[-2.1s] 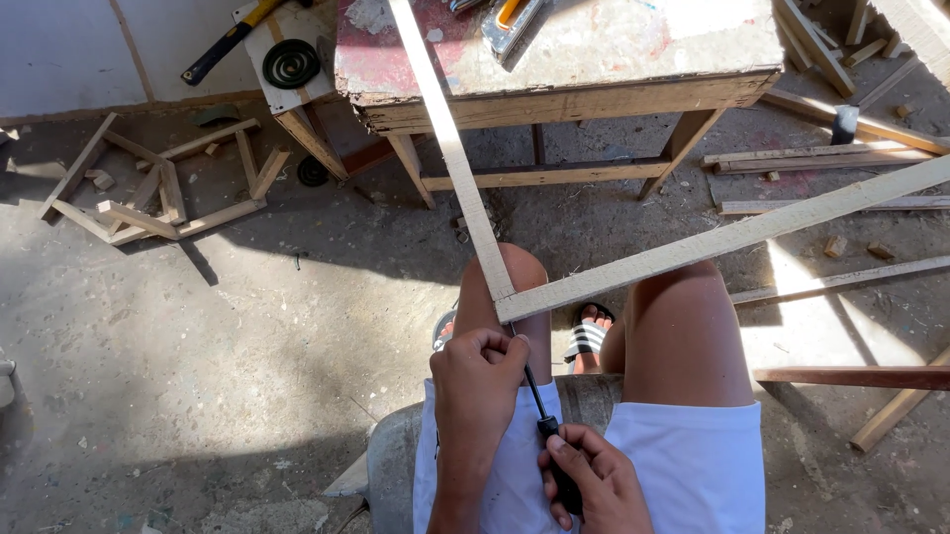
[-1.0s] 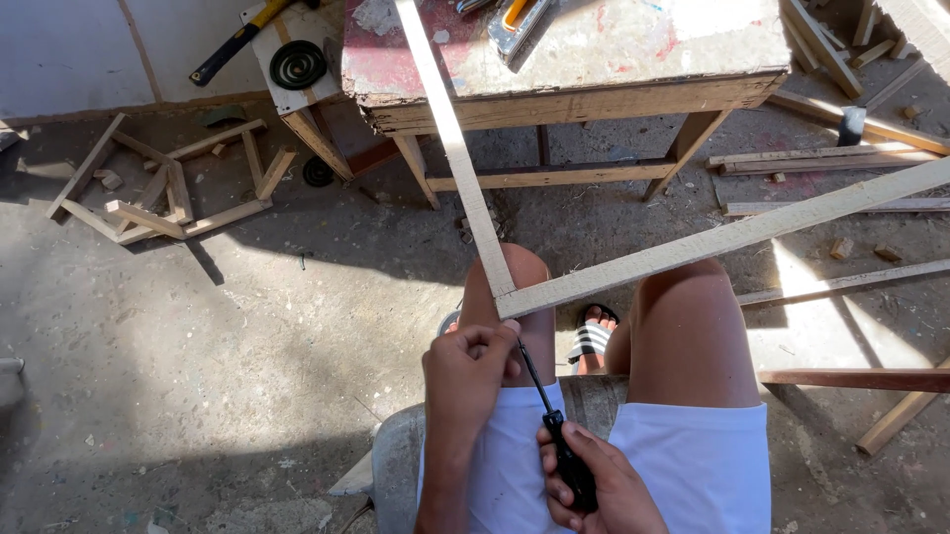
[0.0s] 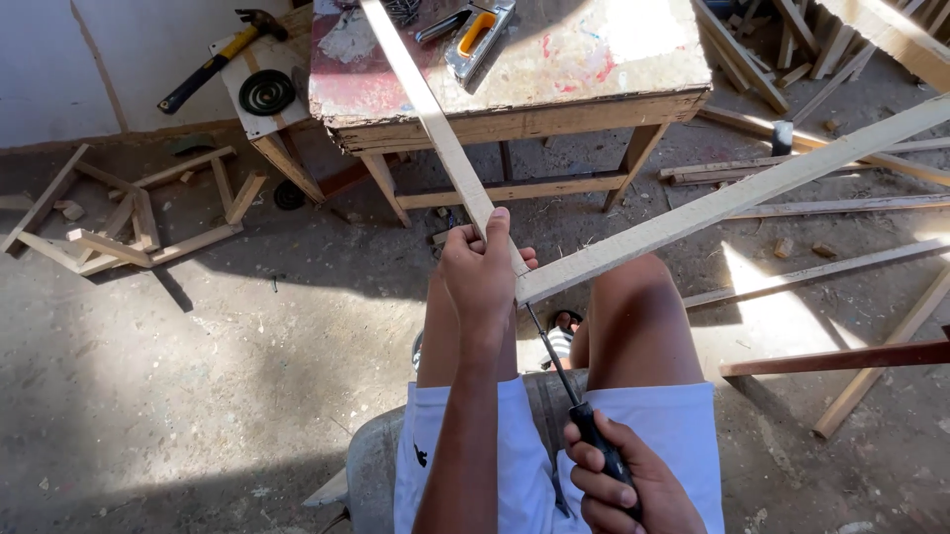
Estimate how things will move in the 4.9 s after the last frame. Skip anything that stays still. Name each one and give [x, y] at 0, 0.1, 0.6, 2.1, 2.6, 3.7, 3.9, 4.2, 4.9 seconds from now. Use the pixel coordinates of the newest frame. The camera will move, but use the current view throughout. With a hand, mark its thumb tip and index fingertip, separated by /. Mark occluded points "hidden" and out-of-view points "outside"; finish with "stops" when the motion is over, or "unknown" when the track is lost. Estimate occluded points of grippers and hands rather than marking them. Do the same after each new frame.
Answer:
black-handled screwdriver: [580, 414] [583, 412] [587, 414] [593, 421] [578, 418] [602, 424] stops
small black screw: [531, 311] [535, 310] [539, 315] [544, 323] [533, 321] [546, 331] stops
left hand: [501, 208]/[499, 231] [504, 208]/[505, 232] [503, 214]/[515, 234] [509, 220]/[524, 252] [501, 220]/[514, 248] [513, 230]/[520, 253] [512, 231]/[512, 250] [507, 228]/[509, 249] [504, 227]/[511, 245]
right hand: [598, 412]/[570, 429] [600, 411]/[563, 418] [597, 422]/[616, 447] [587, 438]/[603, 418] [594, 425]/[576, 399] [598, 444]/[618, 447] [595, 442]/[616, 449] [608, 436]/[592, 454] [599, 458]/[623, 441]

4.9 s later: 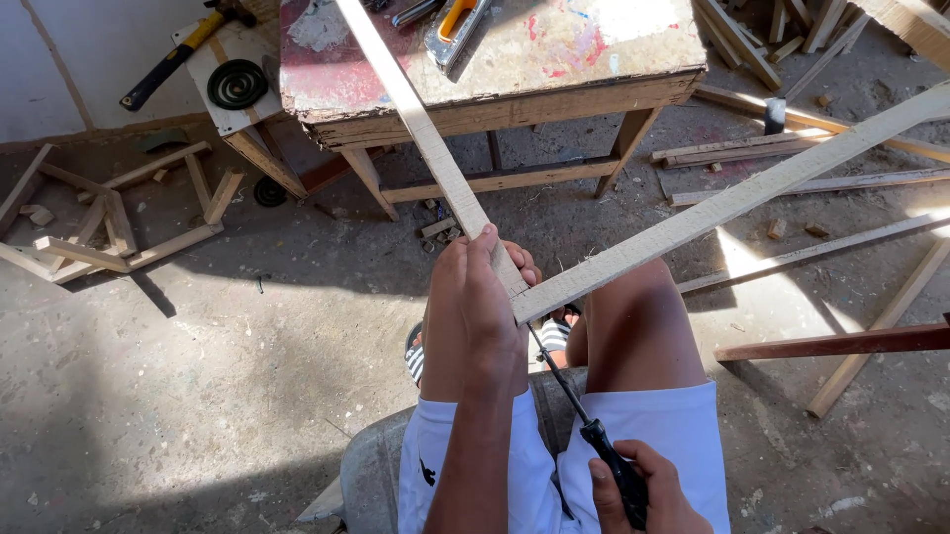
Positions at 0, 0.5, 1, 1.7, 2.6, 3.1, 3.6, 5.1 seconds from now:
right hand: [596, 464]/[621, 445] [600, 456]/[589, 451] [600, 456]/[609, 446] [593, 473]/[611, 444] [613, 456]/[578, 469] [591, 470]/[604, 450] [606, 461]/[597, 465] [606, 426]/[575, 444]

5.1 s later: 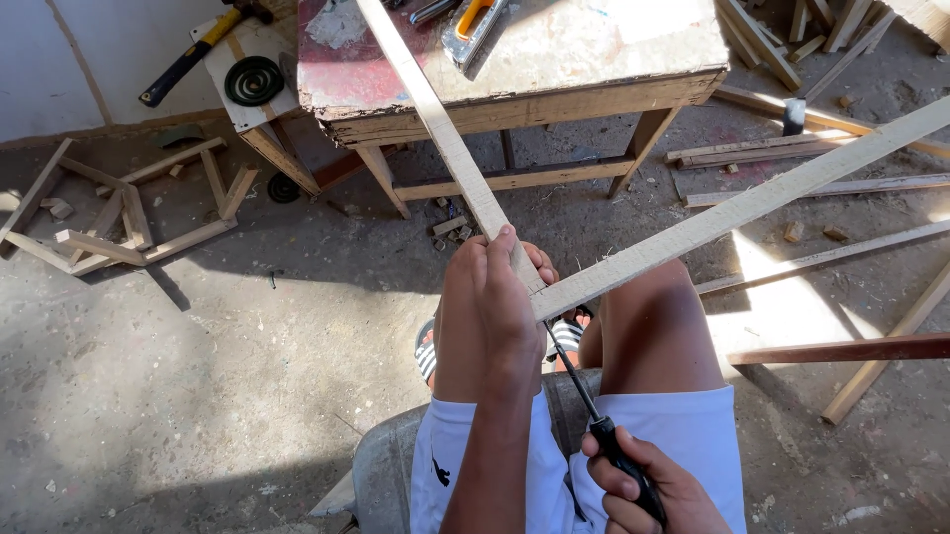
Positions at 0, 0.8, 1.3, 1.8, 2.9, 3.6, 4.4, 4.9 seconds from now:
light wooden frame: [744, 208] [752, 200] [760, 197] [757, 196] [767, 197] [764, 196] [752, 202] [747, 202]
right hand: [620, 429]/[588, 447] [614, 423]/[595, 447] [600, 438]/[606, 440] [592, 443]/[608, 432] [602, 450]/[618, 428] [596, 451]/[584, 466] [607, 485]/[629, 442] [609, 476]/[604, 472]

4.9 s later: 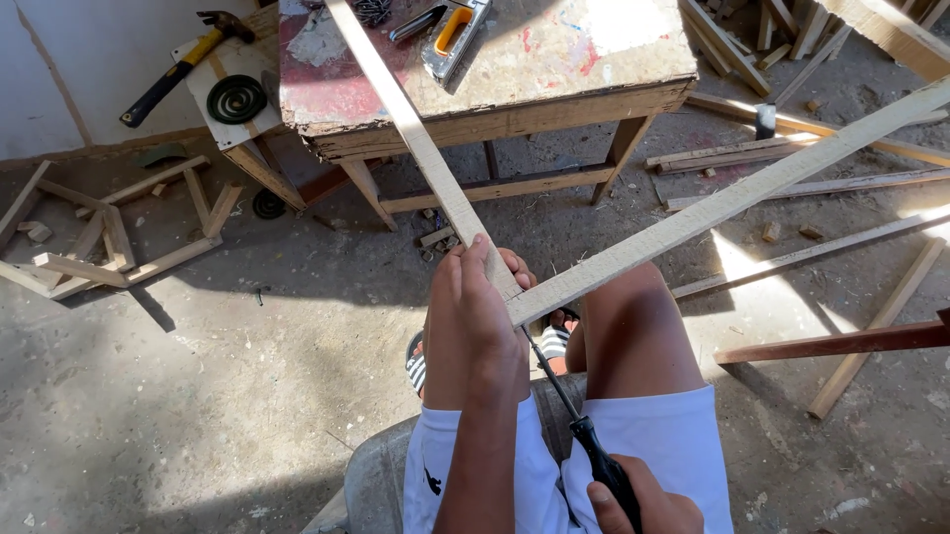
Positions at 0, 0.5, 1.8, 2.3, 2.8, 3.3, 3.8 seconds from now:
left hand: [480, 238]/[489, 249] [481, 239]/[490, 249] [492, 242]/[507, 259] [488, 240]/[494, 244] [484, 242]/[496, 252] stops
right hand: [600, 480]/[596, 476] [624, 454]/[583, 479] [625, 481]/[620, 475] [618, 477]/[621, 480] [638, 460]/[597, 476] [608, 479]/[622, 465] [627, 460]/[576, 469]

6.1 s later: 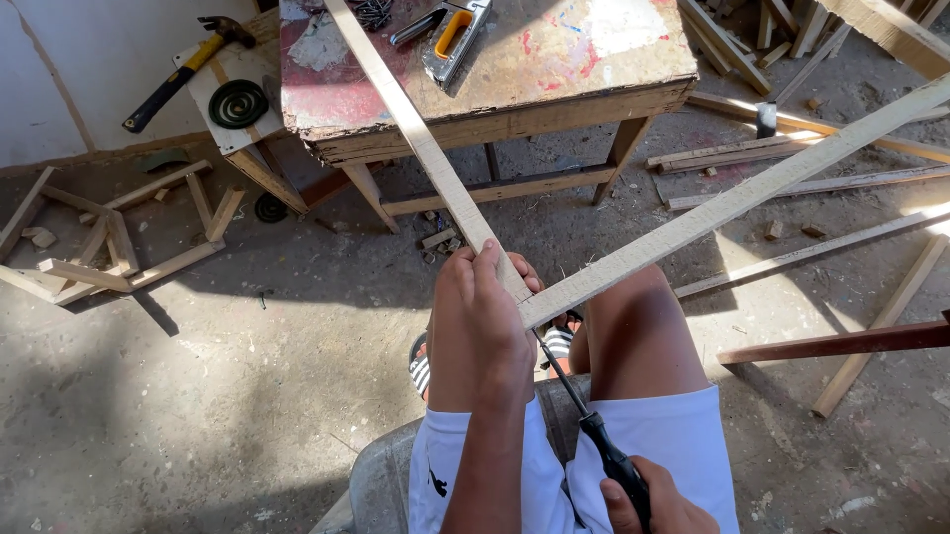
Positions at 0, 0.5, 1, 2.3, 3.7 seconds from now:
right hand: [613, 476]/[626, 466] [623, 458]/[592, 478] [617, 451]/[609, 496] [615, 470]/[632, 447] [635, 446]/[611, 483]

